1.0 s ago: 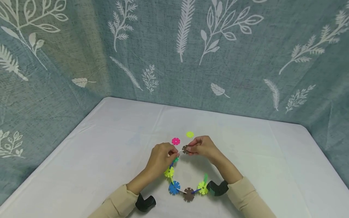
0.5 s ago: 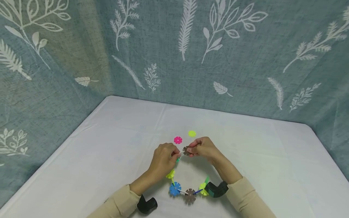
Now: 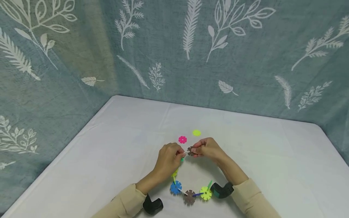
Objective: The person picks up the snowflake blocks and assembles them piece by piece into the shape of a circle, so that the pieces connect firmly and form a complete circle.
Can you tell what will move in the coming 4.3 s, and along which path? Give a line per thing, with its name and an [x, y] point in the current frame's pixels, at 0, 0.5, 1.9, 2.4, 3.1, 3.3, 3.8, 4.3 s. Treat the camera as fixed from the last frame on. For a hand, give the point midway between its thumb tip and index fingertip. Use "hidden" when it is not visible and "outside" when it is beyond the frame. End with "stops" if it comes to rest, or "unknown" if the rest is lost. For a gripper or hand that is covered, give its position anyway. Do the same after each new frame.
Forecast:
chain of colorful snowflake blocks: [183, 190] [183, 192] [182, 191] [188, 192] [193, 192] [193, 191] [192, 191] [190, 190]
brown snowflake block: [191, 151] [184, 153] [179, 155] [184, 155] [185, 155] [185, 155] [182, 158] [177, 158]
pink snowflake block: [183, 139] [183, 139] [190, 147] [191, 154] [191, 153] [191, 153] [188, 152] [182, 152]
white snowflake block: hidden hidden hidden hidden hidden hidden [201, 143] [202, 132]
left hand: [177, 153] [175, 149] [169, 152] [174, 151] [176, 151] [179, 149] [179, 153] [173, 153]
right hand: [185, 149] [180, 151] [184, 145] [185, 153] [186, 151] [185, 151] [188, 141] [190, 131]

